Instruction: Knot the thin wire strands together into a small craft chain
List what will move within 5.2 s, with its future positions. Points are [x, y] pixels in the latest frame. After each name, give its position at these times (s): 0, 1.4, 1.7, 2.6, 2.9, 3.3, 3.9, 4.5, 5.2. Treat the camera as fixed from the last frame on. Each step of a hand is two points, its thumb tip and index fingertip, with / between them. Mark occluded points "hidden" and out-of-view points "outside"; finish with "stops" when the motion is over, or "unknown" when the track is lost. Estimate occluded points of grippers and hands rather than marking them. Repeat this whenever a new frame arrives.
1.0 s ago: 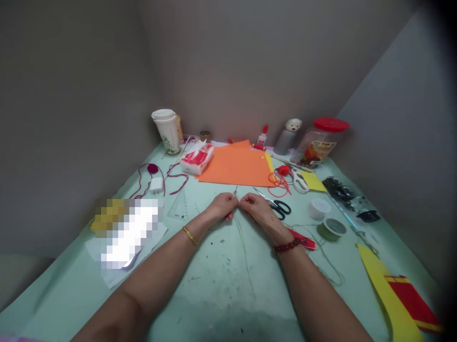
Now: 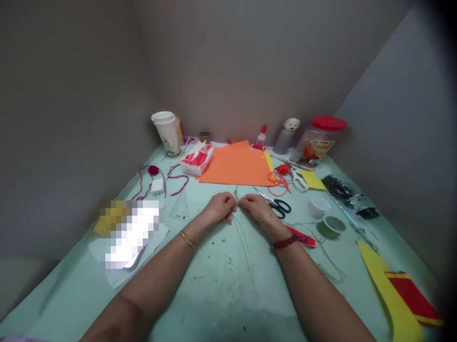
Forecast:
left hand: [234, 200]/[234, 205] [237, 202]/[235, 207] [236, 204]/[235, 208] [237, 206]/[235, 208] [237, 206]/[236, 207] [240, 211]/[236, 216] [236, 203]/[235, 206] [234, 202]/[234, 203] [241, 209]/[240, 209]

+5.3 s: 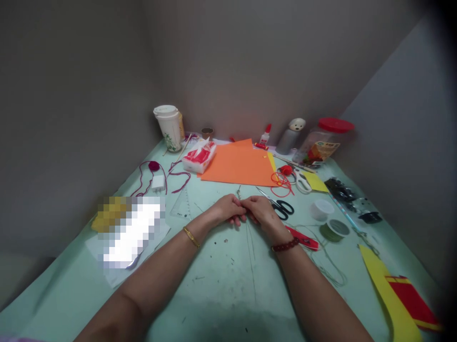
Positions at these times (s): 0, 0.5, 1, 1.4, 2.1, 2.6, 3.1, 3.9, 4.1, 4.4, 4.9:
left hand: [248, 211]/[244, 213] [240, 201]/[239, 204] stops

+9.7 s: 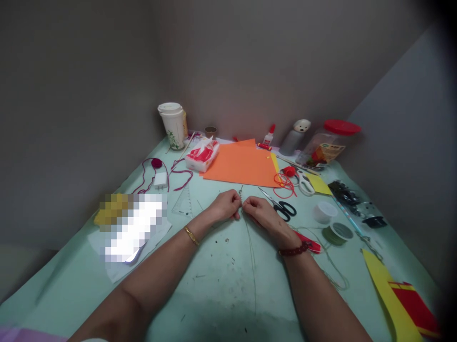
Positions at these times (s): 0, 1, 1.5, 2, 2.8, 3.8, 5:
left hand: [239, 202]/[239, 204] [244, 202]/[238, 204] [240, 203]/[237, 205] [236, 202]/[237, 204] [237, 195]/[236, 194] [235, 195]/[235, 198] [235, 195]/[235, 198]
right hand: [246, 207]/[248, 211] [246, 198]/[244, 198] [242, 202]/[244, 207] [243, 201]/[245, 204] stops

